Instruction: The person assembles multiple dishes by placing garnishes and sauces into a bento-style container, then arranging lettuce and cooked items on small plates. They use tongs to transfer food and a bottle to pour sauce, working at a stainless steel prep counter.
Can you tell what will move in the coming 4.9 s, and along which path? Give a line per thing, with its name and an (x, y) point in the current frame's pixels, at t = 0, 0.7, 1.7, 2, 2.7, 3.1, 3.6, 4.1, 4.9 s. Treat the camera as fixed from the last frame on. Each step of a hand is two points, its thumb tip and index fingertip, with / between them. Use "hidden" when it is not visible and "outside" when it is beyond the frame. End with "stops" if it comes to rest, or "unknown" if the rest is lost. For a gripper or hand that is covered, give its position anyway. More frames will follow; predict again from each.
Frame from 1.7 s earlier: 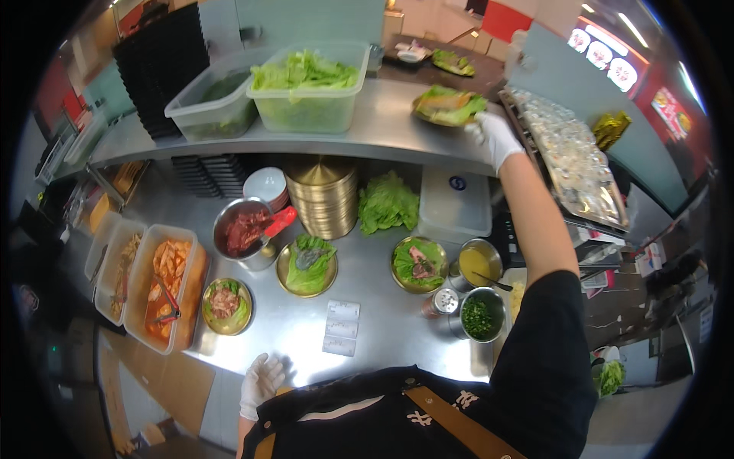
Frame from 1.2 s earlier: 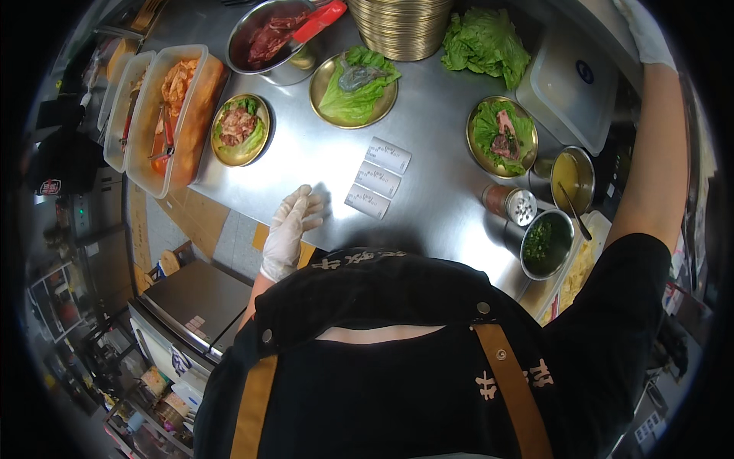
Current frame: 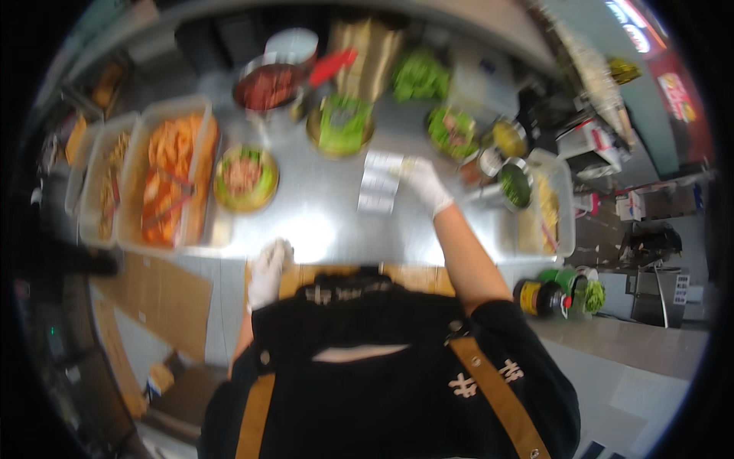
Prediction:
strip of white order tickets: (380, 182) (463, 2) outside outside outside stops
left hand: (280, 245)/(287, 242) (338, 223)/(330, 206) (336, 229)/(328, 212) (340, 222)/(330, 207) (282, 282)/(272, 270) (275, 323)/(272, 321) (326, 372)/(320, 369) (343, 397)/(346, 395) (221, 456)/(210, 458)
right hand: (391, 166)/(390, 167) outside outside outside (424, 237)/(430, 214) (422, 235)/(429, 211) (422, 243)/(420, 223) (384, 263)/(374, 263) (416, 297)/(408, 291)

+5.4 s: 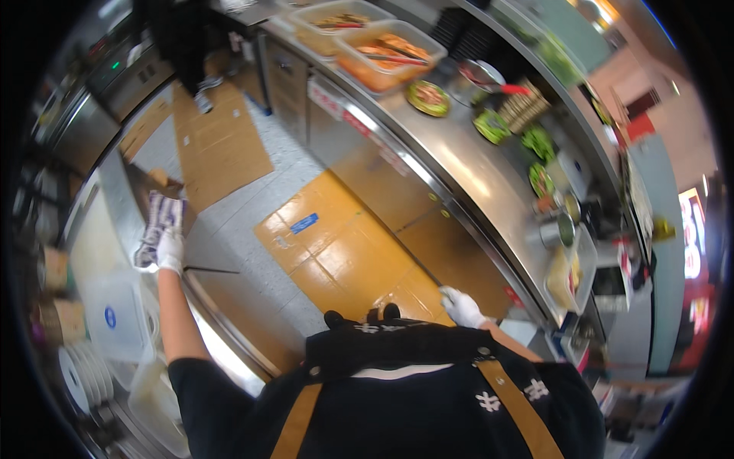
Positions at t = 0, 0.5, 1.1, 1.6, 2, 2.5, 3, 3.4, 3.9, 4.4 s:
purple and white striped cloth: (158, 229) (472, 232) (480, 169) (463, 126) (465, 142) (475, 145) (450, 99) (433, 80) (486, 195) (507, 180)
small gold plate with lettuce and chopped meat: (428, 98) (428, 98) (428, 98) (428, 98) (428, 98) (425, 102) (396, 125) (337, 153) (382, 126) (400, 115)
left hand: (181, 225)/(189, 226) (394, 230)/(398, 228) (314, 303)/(314, 314) (294, 277)/(294, 288) (369, 124)/(369, 126) (395, 105)/(391, 106) (362, 140)/(363, 144) (307, 182)/(308, 184) (351, 141)/(355, 142) (373, 116)/(370, 118)
right hand: (443, 299)/(442, 287) (468, 244)/(468, 212) (452, 195)/(450, 178) (444, 146)/(443, 128) (464, 174)/(464, 158) (455, 177)/(468, 159) (436, 127)/(443, 111) (413, 95)/(417, 91) (482, 218)/(483, 208) (495, 195)/(499, 191)

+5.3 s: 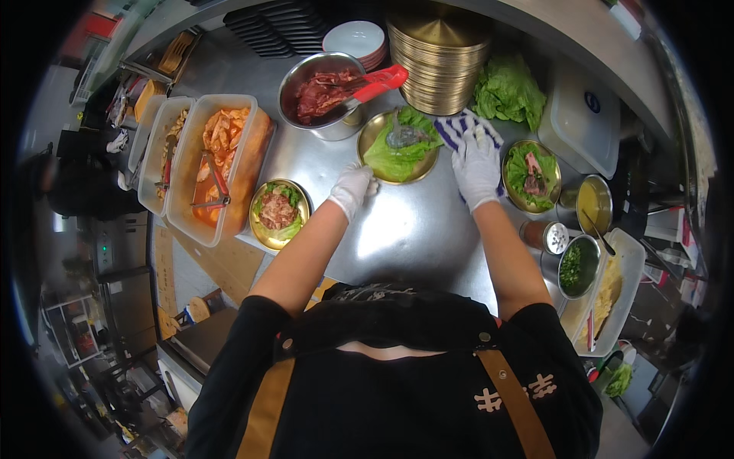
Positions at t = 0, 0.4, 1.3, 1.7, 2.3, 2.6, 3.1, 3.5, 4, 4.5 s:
purple and white striped cloth: (468, 135) (392, 123) (473, 386) (439, 287) (505, 379) (509, 371) (507, 349) (495, 342) (551, 237) (546, 243)
gold plate with lettuce and raw shrimp: (398, 146) (339, 233) (344, 195) (353, 184) (357, 196) stops
spice shaker with perforated metal lid: (545, 236) (545, 236) (545, 236) (545, 236) (538, 233) (536, 222) (562, 258) (571, 276) (465, 224) (446, 223)
steel pot of chopped scallions: (575, 266) (575, 266) (575, 266) (575, 266) (575, 266) (575, 266) (554, 323) (563, 318) stops
left hand: (370, 171)/(372, 168) (308, 256)/(317, 250) (309, 208)/(317, 205) (311, 214)/(317, 209) (534, 256)/(535, 207) (530, 244)/(536, 204) (547, 269)/(561, 235) (555, 287)/(578, 246) (467, 247)/(470, 203) (449, 246)/(451, 206)
right hand: (454, 155)/(467, 132) (410, 140)/(409, 113) (500, 373)/(503, 370) (416, 296)/(430, 271) (502, 386)/(515, 379) (502, 381)/(524, 370) (503, 352)/(519, 343) (490, 347)/(501, 342) (546, 262)/(564, 250) (531, 240)/(549, 239)

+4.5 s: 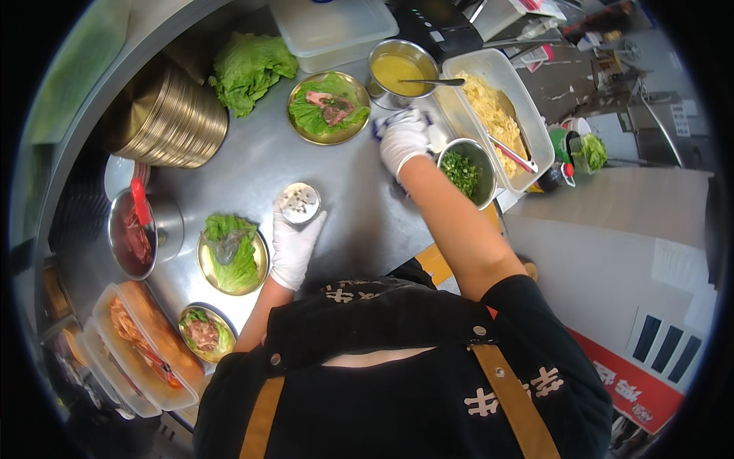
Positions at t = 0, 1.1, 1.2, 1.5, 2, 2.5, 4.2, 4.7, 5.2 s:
purple and white striped cloth: (404, 126) (459, 222) (459, 220) (404, 207) (287, 96) (367, 149) (394, 163) stops
gold plate with lettuce and a raw chop: (329, 108) (316, 109) (316, 110) (288, 156) (236, 240) (282, 169) (332, 103) stops
spice shaker with perforated metal lid: (298, 204) (427, 111) stops
left hand: (322, 214)/(294, 188) (280, 130)/(272, 125) (280, 132)/(276, 127) (257, 189)/(257, 178) (227, 282)/(222, 267) (258, 205)/(257, 193) (378, 166)/(349, 142) (324, 225)/(300, 215) (332, 228)/(311, 216)
right hand: (389, 138)/(403, 120) (461, 211)/(459, 187) (459, 214)/(453, 191) (410, 215)/(395, 185) (291, 111)/(280, 87) (363, 174)/(375, 150) (475, 223)/(469, 219) (507, 167)/(501, 159) (512, 148)/(502, 144)

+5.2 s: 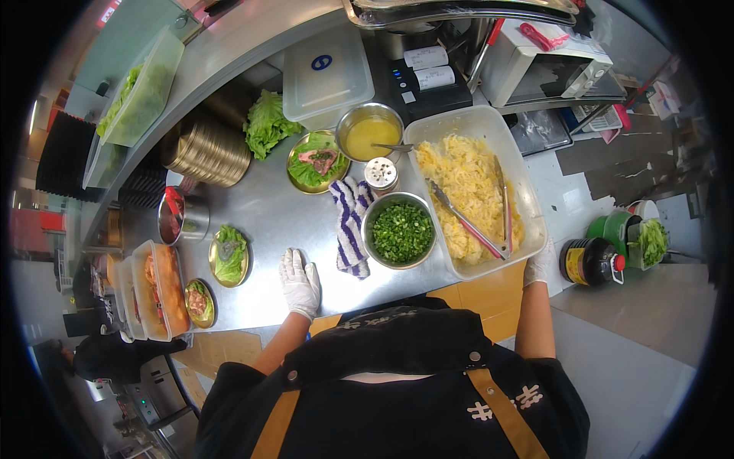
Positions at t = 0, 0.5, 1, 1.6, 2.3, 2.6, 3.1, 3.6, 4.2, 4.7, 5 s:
strip of white order tickets: (429, 68) (429, 68) (440, 68) (266, 123) (265, 271) (278, 248) stops
left hand: (310, 267)/(295, 251) (311, 267)/(296, 251) (321, 264)/(304, 250) (265, 240)/(292, 232) (233, 233)/(264, 232) (246, 206)/(257, 203) (257, 287)/(265, 281) (276, 288)/(277, 278) (283, 283)/(280, 269) (276, 283)/(281, 273) (274, 282)/(281, 273)
right hand: (540, 229)/(531, 223) (555, 141)/(551, 130) (461, 75)/(469, 63) (295, 109)/(289, 97) (285, 286)/(279, 271) (297, 264)/(299, 236) (307, 231)/(309, 232) (280, 221)/(288, 222) (290, 203)/(295, 208) (194, 144)/(193, 139) (202, 141)/(210, 136)

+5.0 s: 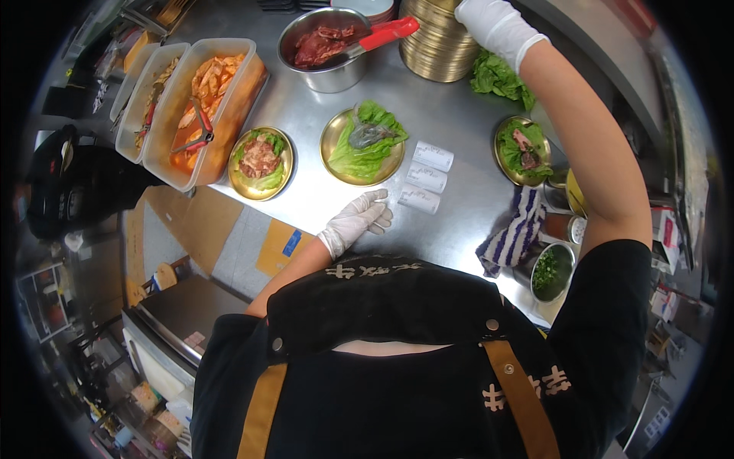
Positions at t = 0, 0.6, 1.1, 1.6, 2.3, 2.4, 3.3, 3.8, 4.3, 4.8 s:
plain round gold plate: (442, 6) (459, 99) (609, 193) (686, 185) hidden hidden (687, 184) (543, 270) (454, 197) hidden
metal tray of small sauce cups: (689, 163) (689, 163) (689, 163) (692, 168) (709, 182) (710, 183) (683, 154) (682, 158) (682, 158) hidden
foil cup of corn and cheese: hidden hidden hidden hidden (670, 156) (668, 154) (674, 295) (565, 252) (460, 198) hidden
left hand: (380, 205)/(385, 197) (337, 159)/(388, 178) (591, 186)/(598, 172) (688, 177)/(686, 166) unknown
right hand: (468, 21)/(474, 25) (489, 150)/(501, 126) (624, 289)/(646, 270) (641, 296)/(647, 285) (677, 179)/(673, 181) (678, 169)/(671, 167) (674, 308)/(675, 300) (580, 270)/(575, 248) (495, 212)/(489, 203) (650, 51)/(641, 49)

